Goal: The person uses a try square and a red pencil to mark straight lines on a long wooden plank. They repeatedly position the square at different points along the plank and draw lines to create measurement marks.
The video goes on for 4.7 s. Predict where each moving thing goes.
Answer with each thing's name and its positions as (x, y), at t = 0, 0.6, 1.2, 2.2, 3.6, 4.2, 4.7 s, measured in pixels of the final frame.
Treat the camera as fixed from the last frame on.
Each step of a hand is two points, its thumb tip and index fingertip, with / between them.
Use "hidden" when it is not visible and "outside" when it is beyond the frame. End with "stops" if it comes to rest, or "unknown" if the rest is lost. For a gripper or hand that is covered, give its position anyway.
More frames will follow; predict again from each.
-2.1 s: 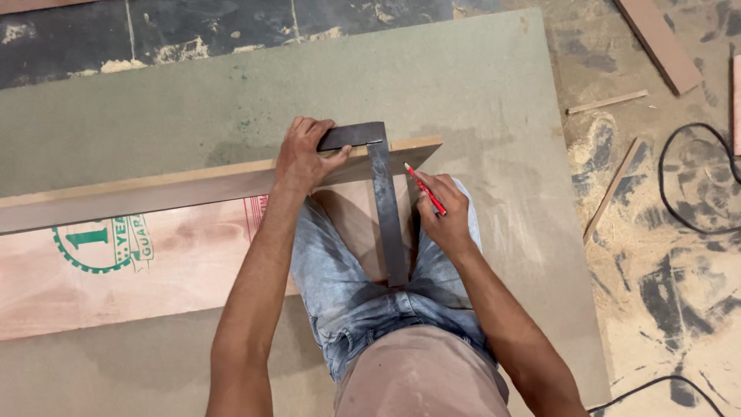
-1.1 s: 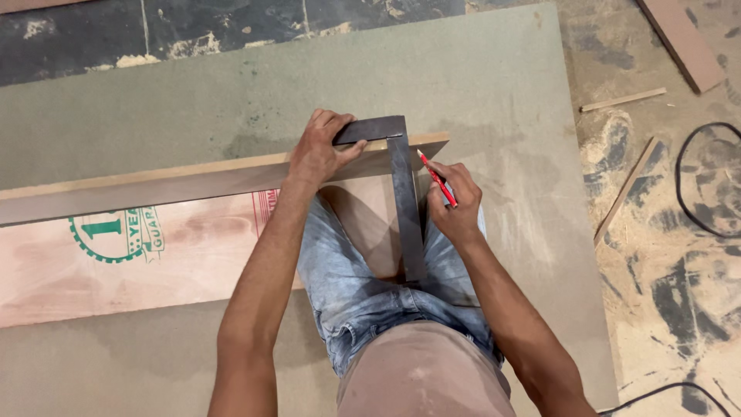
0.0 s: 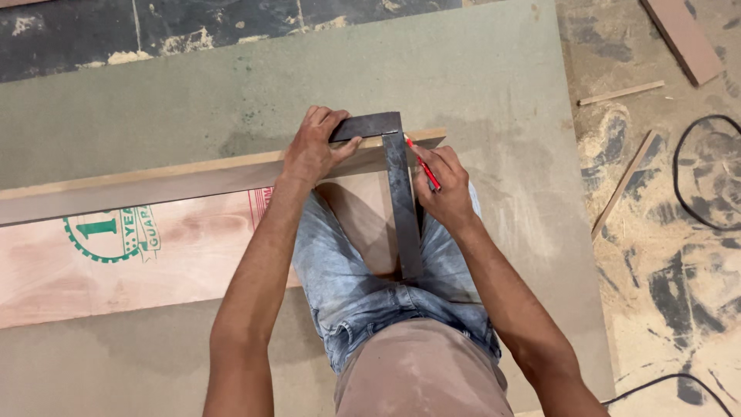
dark metal try square: (397, 170) (397, 168) (395, 171) (396, 170) (478, 112) (521, 107) (418, 130)
red pencil: (423, 163) (433, 170) (422, 160) (424, 160) (489, 187) (526, 184) (444, 187)
long brown wooden plank: (220, 177) (223, 175) (222, 177) (232, 175) (276, 161) (299, 153) (339, 147)
left hand: (358, 143)/(345, 114) (357, 141)/(345, 113) (355, 142)/(344, 114) (357, 143)/(345, 116) (349, 147)/(328, 137) (357, 149)/(335, 111) (227, 158)/(216, 149)
right hand: (422, 169)/(415, 147) (433, 172)/(425, 153) (423, 167)/(415, 144) (421, 165)/(415, 142) (477, 162)/(466, 180) (512, 157)/(508, 172) (425, 167)/(421, 183)

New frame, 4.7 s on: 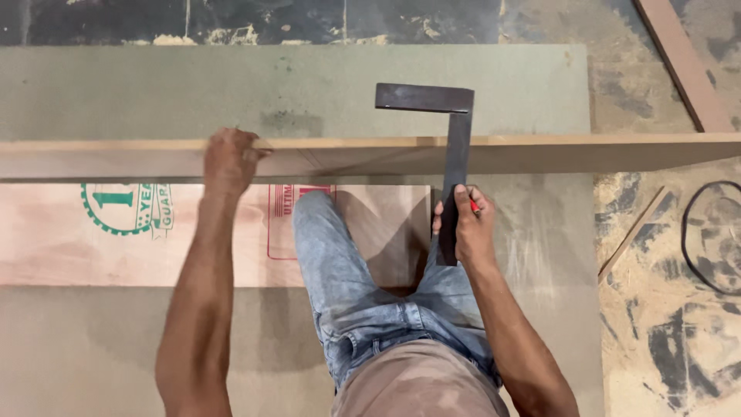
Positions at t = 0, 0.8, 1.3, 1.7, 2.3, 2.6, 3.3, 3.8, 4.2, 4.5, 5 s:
dark metal try square: (457, 148) (428, 174) (443, 176) stops
red pencil: (475, 206) (450, 220) (463, 222) (494, 189) (481, 180) (478, 181) (474, 176) (479, 184) (477, 179) (474, 176) (472, 168)
long brown wooden plank: (370, 155) (393, 161) (412, 163) (423, 163) stops
left hand: (263, 149)/(254, 138) (396, 159)/(384, 100) (411, 152)/(406, 120) (407, 146)/(401, 122) stops
right hand: (459, 185)/(452, 200) (435, 205)/(428, 216) (449, 210)/(441, 216) (488, 190)/(487, 166) (481, 180)/(479, 163) (476, 183)/(476, 164) (474, 179)/(474, 161) (478, 184)/(474, 168) (476, 181)/(475, 161) (473, 179)/(471, 161) (473, 173)/(470, 156)

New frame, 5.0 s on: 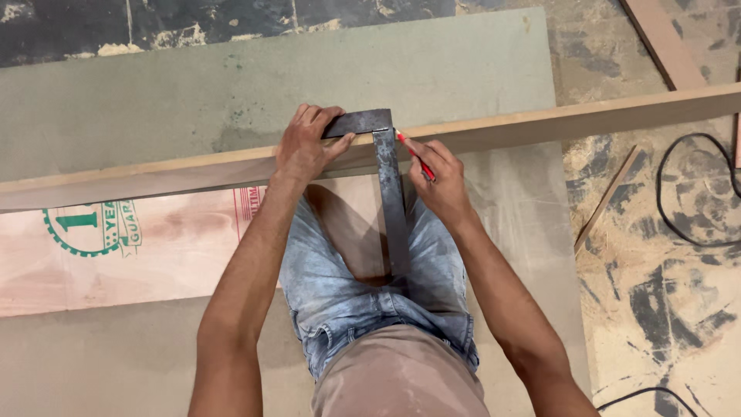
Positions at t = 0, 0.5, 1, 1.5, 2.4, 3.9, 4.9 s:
red pencil: (415, 155) (416, 172) (447, 125) (425, 98) (453, 140) (429, 165) (426, 159)
right hand: (417, 161)/(410, 143) (415, 173)/(409, 157) (446, 134)/(446, 111) (423, 123)/(421, 101) (452, 143)/(454, 129) (428, 169)/(423, 149) (426, 164)/(419, 141)

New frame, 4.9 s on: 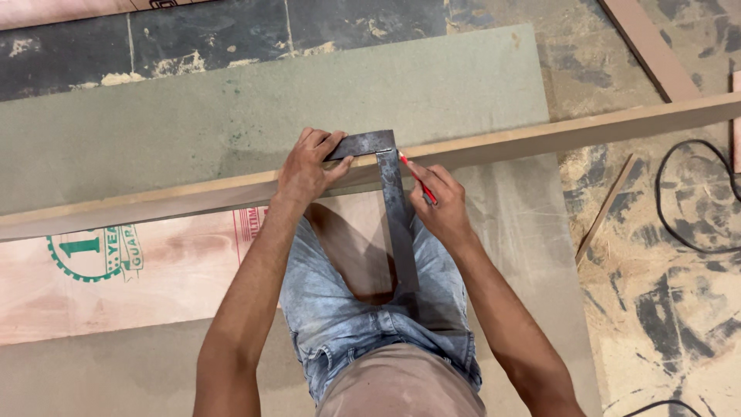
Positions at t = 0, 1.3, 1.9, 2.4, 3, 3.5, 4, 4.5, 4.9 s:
dark metal try square: (393, 188) (392, 188) (392, 191) (392, 193) (393, 192) (392, 191) (390, 188) (375, 185) (377, 156)
red pencil: (418, 178) (418, 180) (419, 188) (420, 189) (415, 188) (415, 186) (419, 203) (364, 220) (401, 205)
left hand: (349, 161)/(343, 135) (350, 163)/(343, 135) (348, 165)/(342, 140) (350, 167)/(344, 140) (349, 166)/(343, 141) (349, 165)/(343, 138) (348, 162)/(342, 135) (349, 144)/(319, 140) (313, 167)/(286, 141)
right hand: (418, 183)/(411, 162) (419, 184)/(412, 163) (418, 194)/(413, 173) (420, 195)/(416, 175) (414, 193)/(411, 172) (414, 193)/(410, 172) (419, 207)/(413, 187) (380, 220)/(366, 227) (386, 212)/(389, 210)

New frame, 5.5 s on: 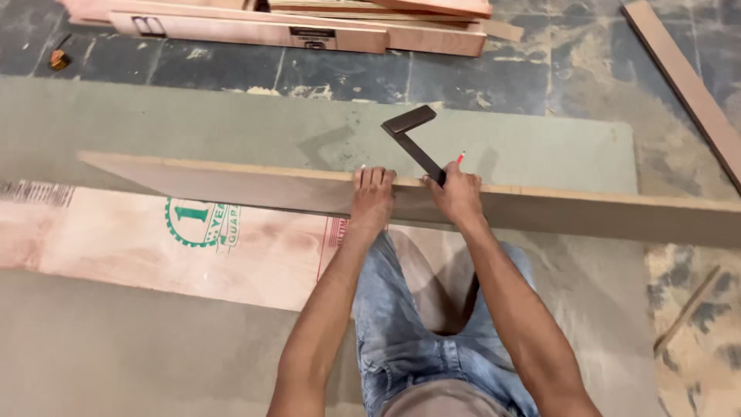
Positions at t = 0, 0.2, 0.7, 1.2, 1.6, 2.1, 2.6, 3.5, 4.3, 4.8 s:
dark metal try square: (410, 144) (417, 137) (413, 136) (438, 134) (444, 129) (268, 113) (227, 128) (242, 130) (134, 131) (127, 177)
red pencil: (459, 162) (462, 160) (459, 156) (478, 163) (479, 166) (298, 155) (264, 157) (265, 161) (133, 172) (127, 215)
long brown wooden plank: (411, 199) (425, 199) (421, 200) (380, 192) (356, 196) (334, 199) (290, 191) (259, 186) (204, 185) (184, 169)
left hand: (392, 195)/(394, 176) (395, 196)/(394, 174) (390, 185)/(391, 167) (267, 244)/(245, 223) (222, 186)/(208, 156) (176, 182)/(169, 148) (161, 185)/(163, 153) (130, 146)/(135, 155) (120, 167)/(126, 156) (95, 161)/(85, 135)
right hand: (425, 181)/(444, 179) (429, 176)/(447, 172) (434, 180)/(446, 171) (460, 178)/(474, 178) (460, 174)/(474, 176) (280, 157)/(291, 157) (240, 163)/(254, 161) (245, 164)/(264, 165) (124, 168)/(132, 174) (119, 200)/(118, 208)

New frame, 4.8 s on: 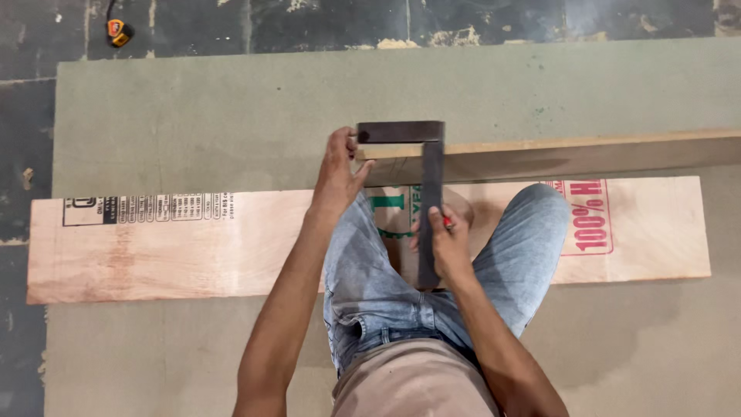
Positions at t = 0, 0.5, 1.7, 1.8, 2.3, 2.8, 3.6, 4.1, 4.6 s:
dark metal try square: (432, 176) (395, 180) (396, 182) stops
red pencil: (447, 221) (415, 225) (450, 185) (448, 182) (440, 179) (435, 179) (432, 177) (424, 181) (427, 183)
left hand: (373, 162)/(354, 131) (374, 156)/(368, 124) stops
right hand: (433, 206)/(422, 215) (399, 212)/(391, 223) (447, 184)/(445, 174) (445, 179)/(441, 167) (436, 175)/(431, 161) (433, 176)/(429, 162) (428, 175)/(424, 161) (421, 183)/(418, 165) (426, 188)/(421, 166)

